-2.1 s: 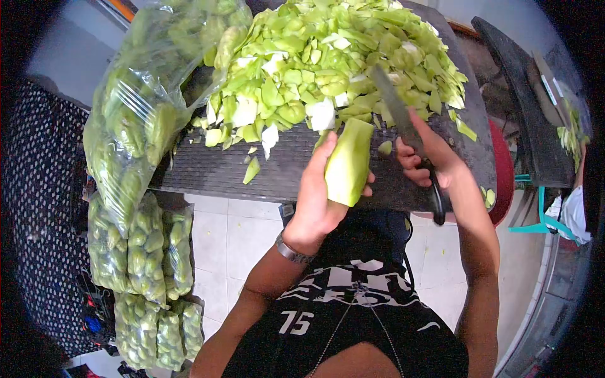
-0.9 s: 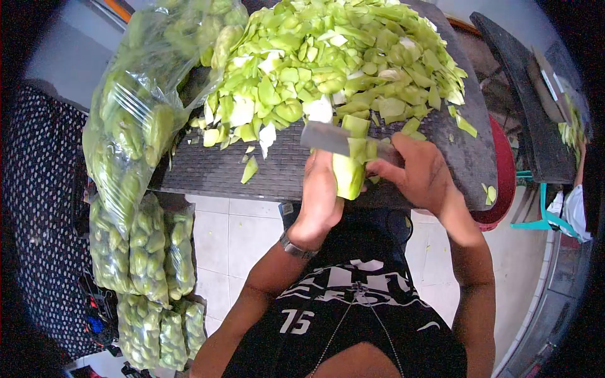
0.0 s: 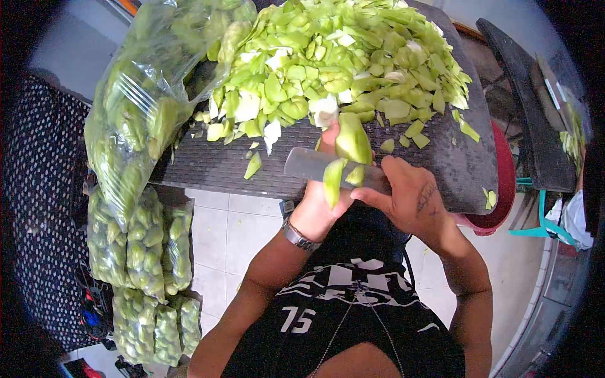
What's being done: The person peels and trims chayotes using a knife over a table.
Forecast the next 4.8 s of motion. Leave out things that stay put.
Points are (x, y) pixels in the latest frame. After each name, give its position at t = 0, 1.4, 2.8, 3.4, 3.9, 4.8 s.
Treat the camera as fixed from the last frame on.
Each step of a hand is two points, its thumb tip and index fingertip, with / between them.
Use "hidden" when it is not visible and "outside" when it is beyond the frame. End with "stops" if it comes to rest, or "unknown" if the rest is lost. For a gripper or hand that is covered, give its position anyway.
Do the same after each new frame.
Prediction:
pale green peeled chayote: (352, 146) (353, 137) (291, 62) (336, 114) (354, 127) (338, 141)
black-handled kitchen knife: (364, 176) (363, 161) (414, 127) (366, 132) (360, 153) (433, 124)
left hand: (329, 125)/(359, 129) (328, 115)/(360, 117) (321, 70)/(291, 47) (312, 90)/(343, 90) (331, 106)/(359, 107) (319, 114)/(348, 116)
right hand: (357, 197)/(386, 174) (361, 182)/(386, 172) (421, 110)/(416, 153) (364, 144)/(389, 153) (355, 174)/(387, 159) (426, 103)/(435, 139)

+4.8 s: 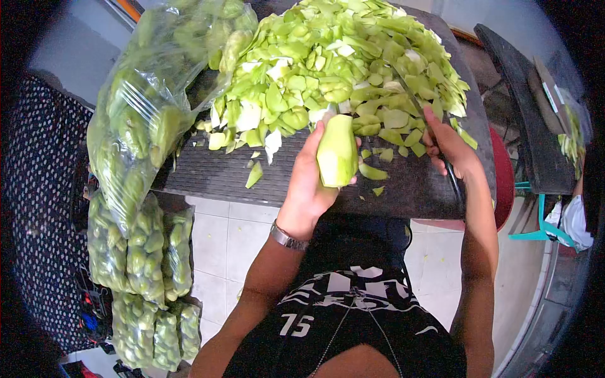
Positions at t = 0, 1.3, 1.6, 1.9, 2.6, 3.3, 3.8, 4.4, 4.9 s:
pale green peeled chayote: (337, 151) (352, 142) (338, 146) (338, 144) (353, 149) (353, 161) (347, 145) (347, 165) (352, 151)
black-handled kitchen knife: (431, 133) (361, 177) (417, 149) (368, 155) (365, 169) (402, 132) (362, 165) (438, 143) (364, 179)
left hand: (319, 125)/(348, 127) (331, 120)/(359, 122) (318, 117)/(346, 118) (322, 116)/(344, 120) (334, 124)/(358, 126) (337, 128)/(367, 134) (320, 123)/(340, 120) (332, 135)/(354, 143) (328, 132)/(354, 135)
right hand: (424, 112)/(433, 148) (357, 198)/(388, 184) (418, 124)/(416, 164) (377, 170)/(390, 179) (364, 189)/(389, 175) (401, 141)/(420, 150) (366, 181)/(392, 173) (422, 121)/(436, 142) (360, 200)/(389, 184)

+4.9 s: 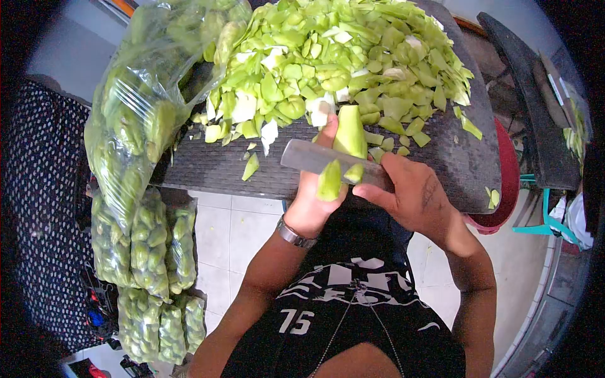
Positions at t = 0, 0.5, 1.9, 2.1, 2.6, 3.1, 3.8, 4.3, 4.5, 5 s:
pale green peeled chayote: (350, 141) (351, 158) (350, 152) (356, 157) (346, 154) (349, 133) (352, 140) (359, 161) (362, 149) (350, 155)
black-handled kitchen knife: (361, 170) (426, 135) (362, 173) (362, 179) (430, 139) (357, 173) (407, 145) (389, 140) (369, 173) (437, 138)
left hand: (323, 122)/(352, 124) (333, 124)/(365, 134) (321, 124)/(358, 131) (333, 122)/(368, 131) (328, 124)/(357, 135) (328, 118)/(357, 121) (330, 116)/(364, 122) (339, 132)/(373, 134) (340, 122)/(376, 126) (329, 124)/(366, 131)
right hand: (357, 193)/(389, 176) (421, 108)/(421, 147) (364, 194)/(391, 179) (364, 202)/(392, 179) (431, 106)/(420, 142) (358, 196)/(385, 169) (405, 125)/(402, 163) (382, 158)/(404, 156) (371, 193)/(389, 171) (436, 99)/(433, 136)

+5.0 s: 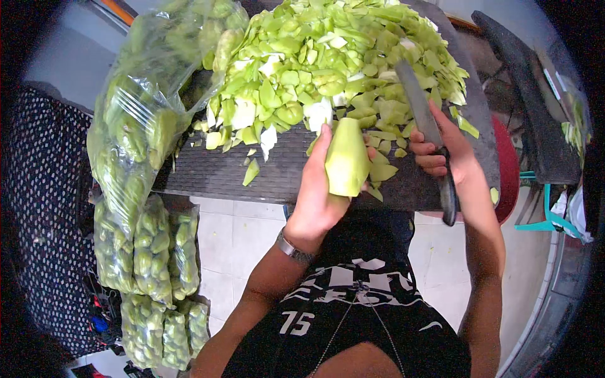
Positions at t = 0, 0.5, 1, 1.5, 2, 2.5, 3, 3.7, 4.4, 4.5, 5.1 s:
pale green peeled chayote: (347, 158) (348, 148) (352, 158) (354, 139) (355, 146) (328, 118) (307, 119) (352, 150) (341, 147) (345, 143) (356, 172)
black-handled kitchen knife: (433, 138) (356, 184) (379, 144) (360, 172) (370, 168) (393, 149) (394, 146) (365, 172) (420, 159) (370, 172) (381, 160)
left hand: (326, 129)/(362, 134) (325, 124)/(353, 128) (330, 133)/(363, 139) (328, 122)/(359, 119) (327, 126)/(361, 127) (348, 123)/(324, 111) (325, 127)/(298, 104) (363, 186)/(349, 126) (324, 121)/(347, 124) (325, 120)/(345, 123) (341, 144)/(369, 145)
right hand: (431, 100)/(429, 137) (355, 211)/(380, 183) (379, 161)/(397, 163) (360, 195)/(384, 178) (372, 188)/(396, 167) (404, 145)/(404, 180) (395, 154)/(405, 176) (369, 193)/(396, 173) (407, 153)/(412, 169) (372, 187)/(393, 174) (379, 184)/(405, 168)

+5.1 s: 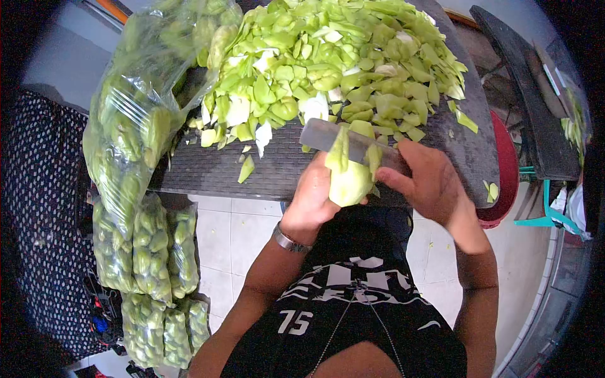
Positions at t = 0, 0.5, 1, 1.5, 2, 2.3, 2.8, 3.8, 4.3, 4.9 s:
pale green peeled chayote: (352, 168) (350, 163) (387, 193) (279, 123) (280, 145) (282, 153) (293, 153) (300, 158) stops
black-handled kitchen knife: (377, 155) (393, 133) (400, 141) (428, 132) (422, 140) stops
left hand: (336, 140)/(365, 140) (337, 137)/(371, 147) (385, 226)/(400, 141) (305, 137)/(272, 93) (292, 139)/(283, 121) (262, 128)/(299, 133) (233, 140)/(288, 123) (280, 145)/(312, 121) (281, 143)/(314, 120) (278, 141)/(314, 119)
right hand: (375, 180)/(402, 164) (394, 149)/(415, 150) (411, 161)/(413, 126) (438, 152)/(441, 118) (437, 209)/(444, 212) (403, 216)/(402, 211) (374, 218)/(377, 213) (431, 229)/(431, 223) outside outside

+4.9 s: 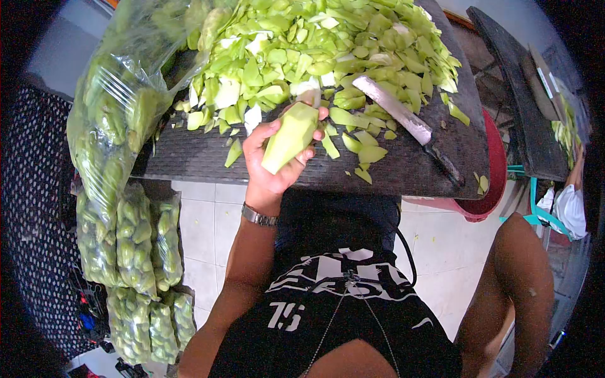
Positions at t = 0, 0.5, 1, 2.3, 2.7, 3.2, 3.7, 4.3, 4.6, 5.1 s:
pale green peeled chayote: (290, 137) (290, 137) (290, 136) (287, 136) (302, 124) (314, 75) (338, 74) (346, 81) (352, 79) (353, 76)
black-handled kitchen knife: (416, 128) (416, 128) (416, 128) (416, 128) (415, 127) (427, 115) (383, 116) (370, 92) (364, 95) (363, 97)
left hand: (270, 121)/(308, 100) (269, 120)/(308, 101) (268, 121)/(309, 101) (267, 123)/(308, 104) (289, 118)/(317, 119) (284, 60)/(335, 56) (322, 44)/(343, 54) (332, 50)/(350, 59) (332, 52)/(343, 53) (333, 47)/(344, 51)
right hand: outside outside/(355, 375) (349, 362)/(342, 354) (395, 324)/(384, 315) (439, 143)/(450, 126) (440, 127)/(437, 123) (397, 126)/(409, 110) (386, 103)/(385, 88) (384, 98)/(378, 82) (386, 87)/(377, 68)

